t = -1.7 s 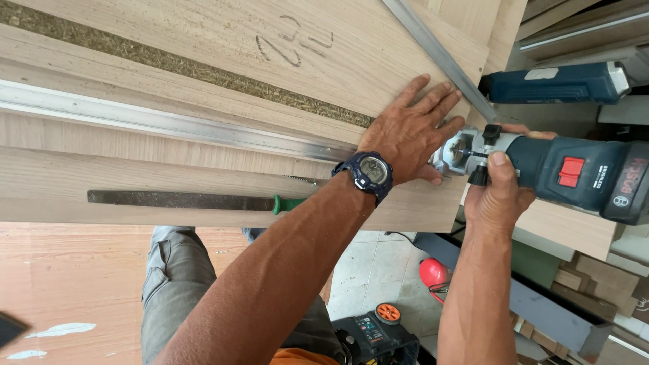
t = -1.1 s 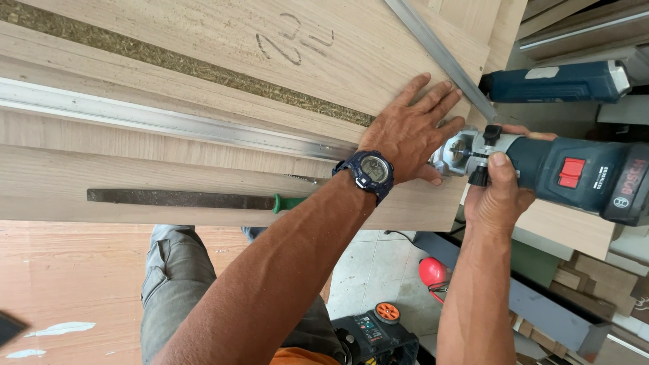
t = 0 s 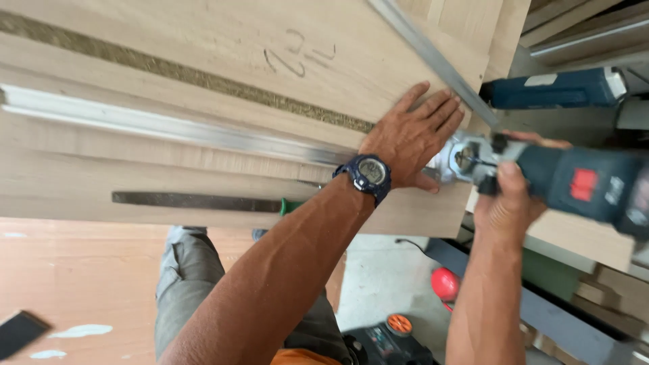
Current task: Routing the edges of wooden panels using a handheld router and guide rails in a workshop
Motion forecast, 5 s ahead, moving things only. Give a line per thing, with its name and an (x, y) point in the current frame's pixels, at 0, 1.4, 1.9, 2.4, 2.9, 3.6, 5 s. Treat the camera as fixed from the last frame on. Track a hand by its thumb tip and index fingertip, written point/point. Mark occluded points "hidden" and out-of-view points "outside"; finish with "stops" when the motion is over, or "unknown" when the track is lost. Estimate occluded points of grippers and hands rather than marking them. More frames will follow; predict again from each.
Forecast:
Bosch cordless trim router: (563, 179) (520, 322) (498, 360) outside outside outside outside
left hand: (440, 193)/(466, 111) outside outside unknown
right hand: (511, 169)/(552, 149) (395, 316)/(373, 318) unknown

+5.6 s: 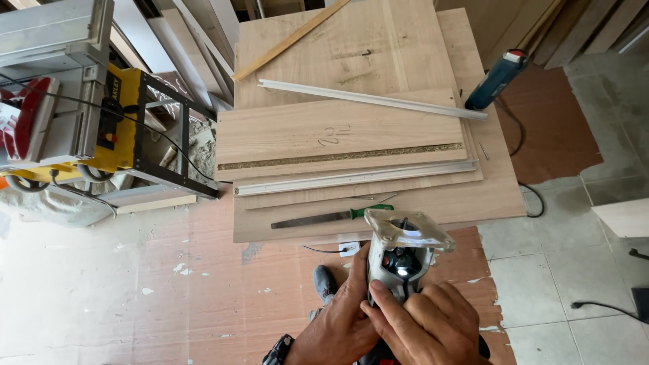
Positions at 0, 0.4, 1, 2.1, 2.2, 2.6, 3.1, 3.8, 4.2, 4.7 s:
Bosch cordless trim router: (398, 284) (389, 294) (386, 286) (414, 263) (450, 255) (553, 188) (470, 170) (207, 138) (183, 144) (187, 148)
left hand: (387, 294)/(384, 243) (391, 310)/(363, 242) (397, 293)/(379, 240) (374, 230)/(442, 235) (404, 224)/(454, 229) (530, 290)/(477, 237) (496, 237)/(437, 144) (195, 190)/(173, 153) (228, 196)/(210, 159) (241, 191)/(218, 161)
right hand: (366, 301)/(376, 281) (391, 313)/(408, 283) (419, 297)/(424, 280) (439, 269)/(443, 225) (459, 268)/(450, 226) (492, 231)/(489, 181) (385, 220)/(368, 170) (190, 166)/(199, 136) (179, 165)/(180, 142) (181, 168)/(186, 147)

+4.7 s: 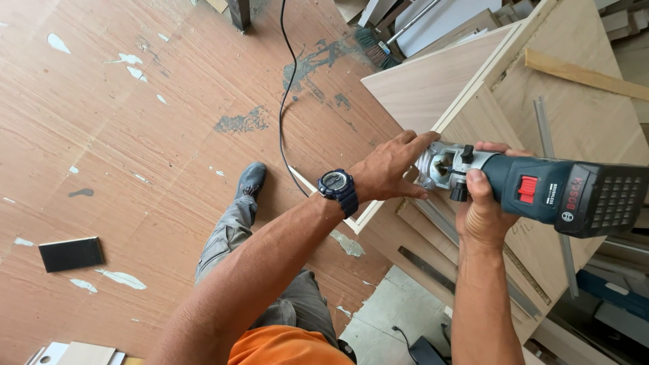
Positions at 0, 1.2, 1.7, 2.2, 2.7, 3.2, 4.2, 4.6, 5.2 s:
Bosch cordless trim router: (535, 188) (510, 181) (507, 177) (505, 176) (503, 170) (504, 168) (507, 168) (508, 166) (514, 168)
left hand: (427, 198)/(439, 138) (420, 191)/(438, 137) (416, 190)/(438, 137) (415, 189)/(440, 134) (414, 188)/(439, 130) (415, 189)/(437, 128) (417, 188)/(438, 128) stops
right hand: (474, 172)/(508, 158) (459, 165)/(494, 148) (456, 163)/(488, 148) (454, 160)/(487, 144) (453, 158)/(485, 141) (453, 157)/(485, 140) (458, 156)/(491, 137) (459, 155)/(491, 136) (465, 157)/(497, 140)

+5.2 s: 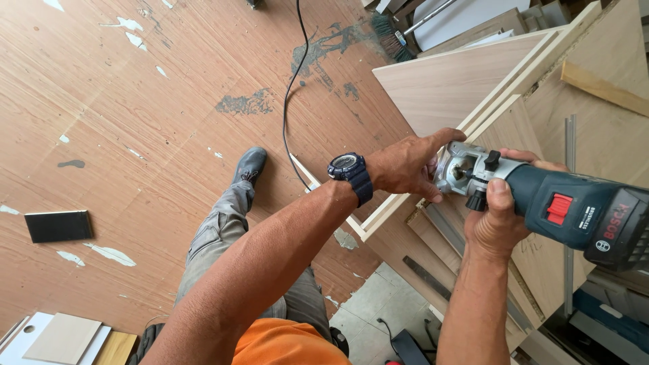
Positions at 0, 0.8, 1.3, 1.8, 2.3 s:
left hand: (440, 202)/(463, 140) (438, 203)/(466, 148) (440, 202)/(466, 149) (441, 204)/(465, 153) (440, 203)/(460, 156)

